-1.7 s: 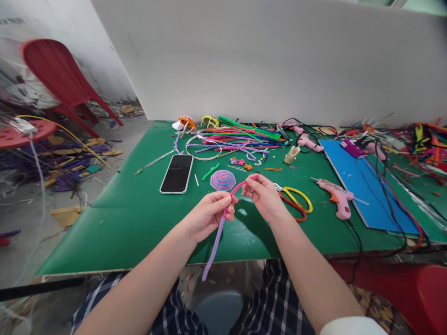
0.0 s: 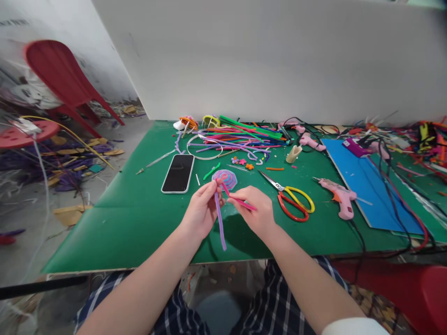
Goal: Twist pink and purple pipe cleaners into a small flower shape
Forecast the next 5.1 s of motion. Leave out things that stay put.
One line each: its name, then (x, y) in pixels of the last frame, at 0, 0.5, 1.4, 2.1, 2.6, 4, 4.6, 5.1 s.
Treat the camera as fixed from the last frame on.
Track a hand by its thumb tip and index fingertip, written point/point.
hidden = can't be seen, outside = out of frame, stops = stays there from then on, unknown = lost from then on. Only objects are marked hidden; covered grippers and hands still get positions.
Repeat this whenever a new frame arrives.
joined pink and purple pipe cleaners: (221, 186) (232, 198) (230, 192) (228, 193) (229, 192) (226, 190) (227, 192) (228, 194)
left hand: (216, 182)/(221, 180) (237, 199)/(240, 199) (235, 196)/(233, 190) (231, 202)/(231, 196) (232, 194)/(231, 193) (231, 194)/(231, 197) (232, 197)/(234, 194) (233, 198)/(234, 197)
right hand: (232, 203)/(229, 199) (235, 201)/(232, 201) (238, 194)/(233, 189) (236, 193)/(233, 191) (236, 195)/(231, 189) (237, 193)/(235, 194) (240, 191)/(237, 196) (237, 194)/(237, 196)

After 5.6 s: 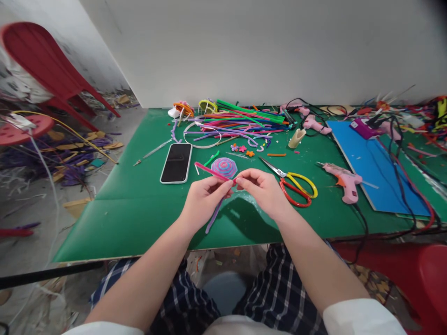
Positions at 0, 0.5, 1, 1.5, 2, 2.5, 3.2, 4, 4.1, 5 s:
joined pink and purple pipe cleaners: (227, 181) (225, 178) (224, 179) (230, 180) (230, 181) (228, 180) (228, 190) (229, 192) (230, 191) (226, 184)
left hand: (232, 184)/(233, 187) (230, 182)/(231, 189) (228, 182)/(229, 190) (226, 176)/(232, 183) (235, 186)/(235, 184) (233, 184)/(233, 186) (230, 191)/(231, 190) (233, 191)/(240, 186) (232, 190)/(239, 185) (228, 187)/(232, 180)
right hand: (238, 180)/(235, 182) (236, 184)/(231, 183) (234, 184)/(230, 184) (238, 179)/(237, 182) (238, 179)/(236, 183) (235, 182)/(235, 182) (238, 182)/(239, 187) (238, 185)/(239, 192) (238, 185)/(238, 191) (236, 186)/(232, 182)

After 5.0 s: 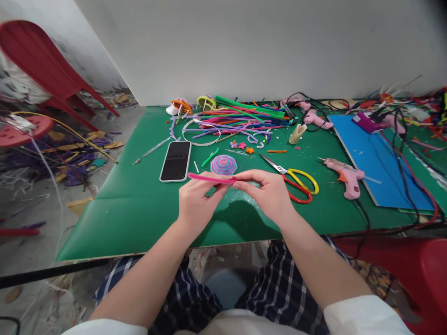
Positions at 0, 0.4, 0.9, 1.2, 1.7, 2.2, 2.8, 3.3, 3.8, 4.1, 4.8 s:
joined pink and purple pipe cleaners: (225, 181) (225, 188) (228, 189) (228, 189) (225, 180) (223, 176) (225, 179) (223, 176) (222, 172) stops

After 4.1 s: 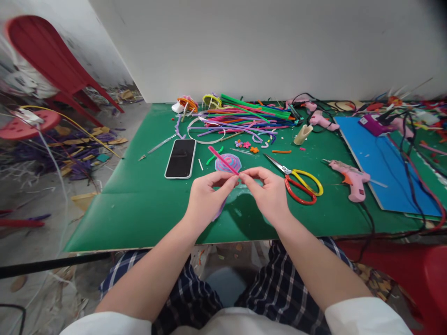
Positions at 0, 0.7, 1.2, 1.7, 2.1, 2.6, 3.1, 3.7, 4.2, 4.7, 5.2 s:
joined pink and purple pipe cleaners: (232, 170) (230, 170) (230, 170) (239, 173) (243, 183) (236, 171) (230, 170) (234, 176) (231, 184) (232, 184) (232, 188)
left hand: (237, 180)/(238, 180) (235, 175)/(234, 179) (236, 176)/(236, 180) (236, 184)/(242, 176) (237, 185)/(241, 181) (231, 177)/(233, 178) (233, 178)/(233, 179) (225, 179)/(228, 175) (227, 181)/(230, 180) (230, 182)/(235, 177) (231, 185)/(234, 182)
right hand: (242, 176)/(239, 178) (240, 180)/(235, 176) (242, 179)/(236, 177) (247, 173)/(243, 174) (241, 179)/(236, 180) (238, 179)/(235, 179) (236, 180)/(233, 181) (238, 181)/(236, 184) (236, 186)/(235, 190) stops

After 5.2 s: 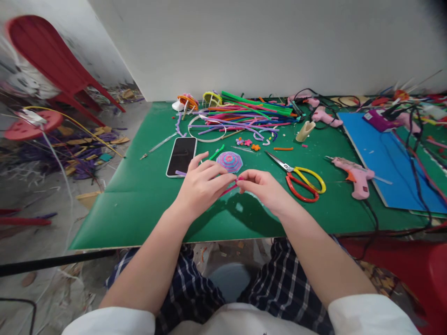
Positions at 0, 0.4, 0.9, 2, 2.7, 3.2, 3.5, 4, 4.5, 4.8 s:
joined pink and purple pipe cleaners: (233, 186) (233, 189) (234, 189) (235, 172) (237, 173) (236, 168) (235, 169) stops
left hand: (232, 182)/(235, 180) (229, 181)/(235, 182) (232, 184)/(238, 179) (233, 178)/(235, 173) (237, 178)/(236, 180) (231, 172)/(233, 170) (234, 175)/(236, 172) (235, 171)/(232, 170) (236, 174)/(234, 171) (237, 175)/(235, 174)
right hand: (235, 182)/(238, 185) (236, 182)/(237, 186) (237, 182)/(240, 185) (240, 176)/(240, 177) (241, 174)/(240, 173) (247, 166)/(240, 166) (239, 174)/(238, 173) (238, 174)/(232, 167) (244, 171)/(239, 165) (242, 171)/(238, 172)

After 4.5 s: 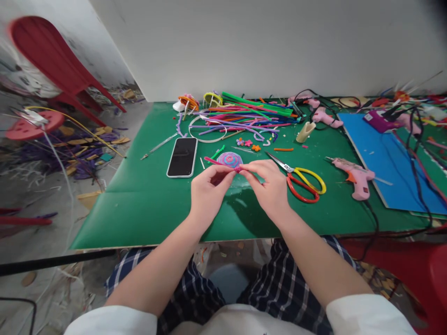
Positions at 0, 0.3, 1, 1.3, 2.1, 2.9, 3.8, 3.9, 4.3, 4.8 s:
joined pink and purple pipe cleaners: (231, 167) (233, 168) (236, 173) (236, 173) (235, 175) (234, 173) (238, 180) stops
left hand: (236, 174)/(235, 172) (238, 176)/(236, 175) (238, 175)/(235, 175) (238, 175)/(237, 173) (240, 179)/(239, 173) (239, 175)/(238, 173) (242, 181)/(231, 161) stops
right hand: (244, 172)/(239, 166) (243, 172)/(238, 172) (242, 172)/(240, 173) (242, 172)/(239, 174) (243, 171)/(242, 176) (244, 172)/(241, 175) (246, 179)/(240, 176) (244, 183)/(239, 177) stops

